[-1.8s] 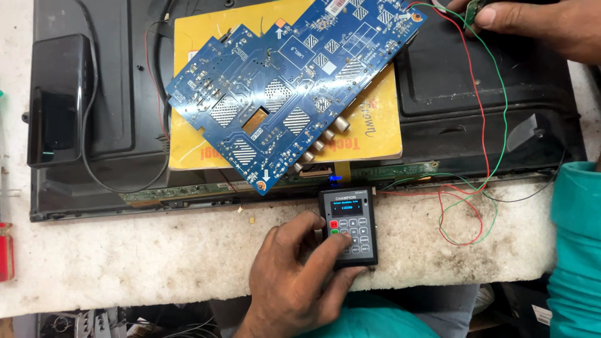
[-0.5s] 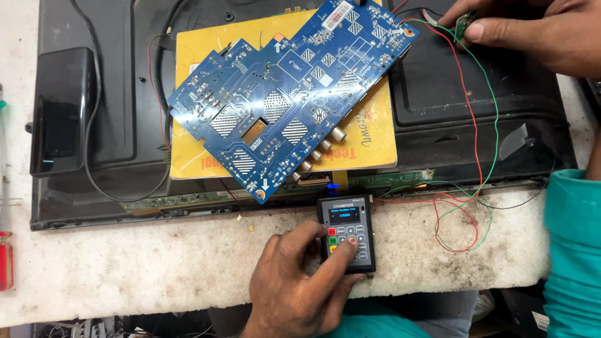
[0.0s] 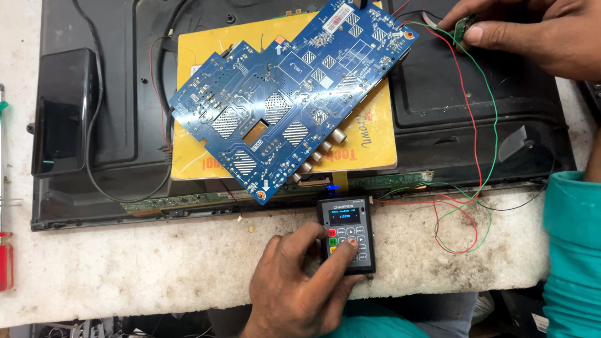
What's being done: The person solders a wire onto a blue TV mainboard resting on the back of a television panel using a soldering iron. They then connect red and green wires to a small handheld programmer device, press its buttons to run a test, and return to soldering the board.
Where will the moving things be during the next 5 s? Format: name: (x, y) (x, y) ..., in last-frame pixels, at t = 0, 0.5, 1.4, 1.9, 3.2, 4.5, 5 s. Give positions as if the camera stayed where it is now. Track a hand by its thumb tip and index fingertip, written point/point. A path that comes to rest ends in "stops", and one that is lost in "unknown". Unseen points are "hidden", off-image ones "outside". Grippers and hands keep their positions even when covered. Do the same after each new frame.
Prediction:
black handheld programmer with keypad: (346, 235) (347, 235) (346, 235) (346, 235) (345, 234) (332, 229) (332, 229)
small green sensor board with red LED: (462, 29) (462, 28) (461, 29) (463, 27) (459, 30) (420, 49) (420, 53)
left hand: (356, 281)/(352, 246) (354, 279)/(351, 245) (355, 279)/(352, 246) (357, 278)/(353, 247) (355, 279)/(353, 246) outside unknown
right hand: (471, 36)/(450, 26) (469, 35)/(447, 26) (469, 35)/(448, 27) (471, 35)/(450, 26) (468, 37)/(450, 25) (435, 54)/(416, 37) (432, 59)/(414, 50)

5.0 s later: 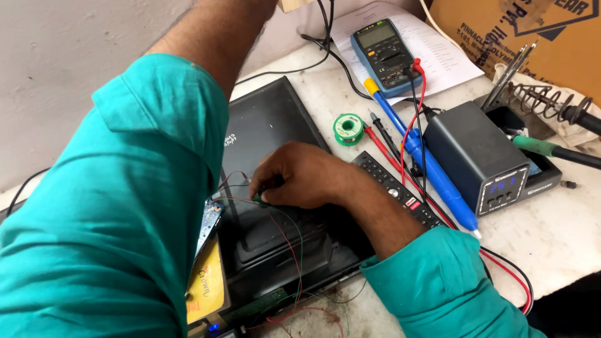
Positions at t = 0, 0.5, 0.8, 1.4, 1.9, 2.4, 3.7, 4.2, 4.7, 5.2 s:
small green sensor board with red LED: (259, 198) (266, 189) (269, 184) (277, 182) (277, 181) stops
right hand: (268, 200)/(256, 197) (271, 193)/(261, 185) (281, 188)/(266, 182) (290, 185)/(276, 179) (290, 186)/(276, 179) (288, 183)/(273, 176) (292, 183)/(279, 178) stops

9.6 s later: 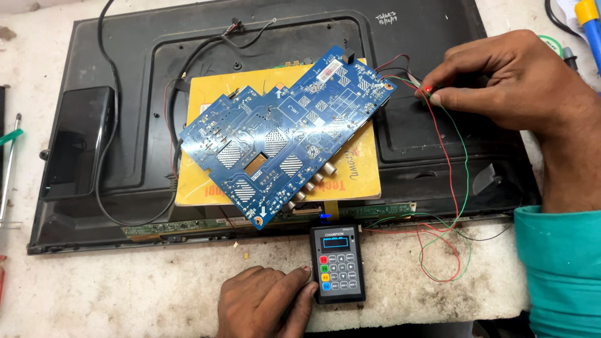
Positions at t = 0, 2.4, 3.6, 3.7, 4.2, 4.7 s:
soldering iron with green grip: hidden hidden hidden hidden outside (560, 178)
black handheld programmer with keypad: (337, 263) (337, 263) (337, 264) (338, 266) (314, 240) (328, 260)
small green sensor board with red LED: (427, 92) (450, 87) stops
left hand: (311, 285)/(305, 271) (320, 268)/(313, 256) (371, 289)/(305, 223) (373, 289)/(310, 224) (326, 284)/(306, 237) outside
right hand: (440, 101)/(428, 89) outside (431, 272)/(448, 251) (424, 271)/(436, 244) outside outside

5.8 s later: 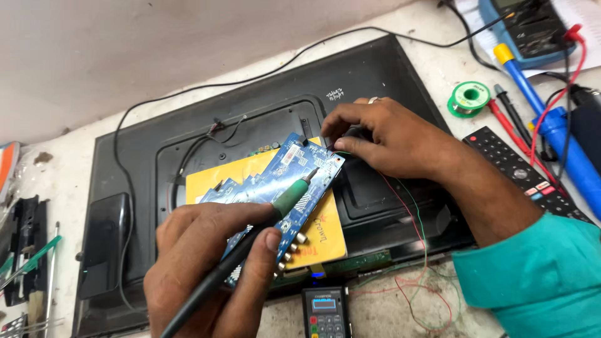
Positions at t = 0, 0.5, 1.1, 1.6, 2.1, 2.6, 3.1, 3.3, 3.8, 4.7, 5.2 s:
soldering iron with green grip: (274, 213) (287, 222) (283, 218) (282, 217) (279, 214) (274, 212) (263, 202) (262, 202) (267, 207) stops
thin red and green wires: (416, 221) (413, 229) (413, 238) stops
left hand: (269, 235)/(263, 211) (296, 226)/(287, 203) (292, 218)/(282, 199) (290, 217)/(281, 201) (285, 211)/(276, 203) (280, 206)/(272, 199) (263, 193)/(257, 186) (259, 192)/(255, 189) (269, 199)/(263, 192) (269, 192)/(260, 188) (271, 194)/(263, 192)
right hand: (338, 145)/(327, 134) (334, 154)/(328, 145) (334, 156)/(330, 150) (336, 157)/(332, 151) (334, 156)/(331, 149) (335, 155)/(332, 148) (333, 155)/(333, 153) (332, 153)/(332, 152) (334, 151)/(334, 148) stops

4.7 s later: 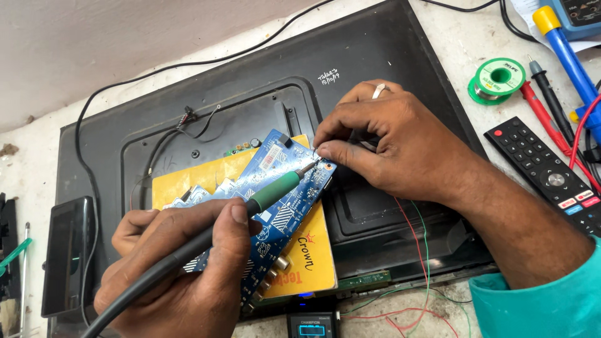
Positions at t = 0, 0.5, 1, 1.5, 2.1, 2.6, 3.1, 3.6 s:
soldering iron with green grip: (251, 207) (254, 209) (254, 209) (254, 208) (209, 297) (255, 333) outside outside
black handheld programmer with keypad: (312, 329) (312, 329) (312, 329) (312, 329) (312, 329) (312, 329) (312, 329) (316, 299)
thin red and green wires: (422, 247) (424, 248) (423, 247) (423, 246) (482, 204) (456, 249) stops
left hand: (239, 208)/(227, 201) (240, 210)/(229, 209) (240, 208)/(231, 206) (241, 210)/(232, 209) (193, 304)/(180, 294) outside outside (354, 330)/(279, 276)
right hand: (327, 156)/(323, 144) (324, 151)/(321, 143) (325, 151)/(322, 142) (323, 152)/(320, 143) (433, 33)/(432, 28) (508, 175)/(549, 133) outside outside

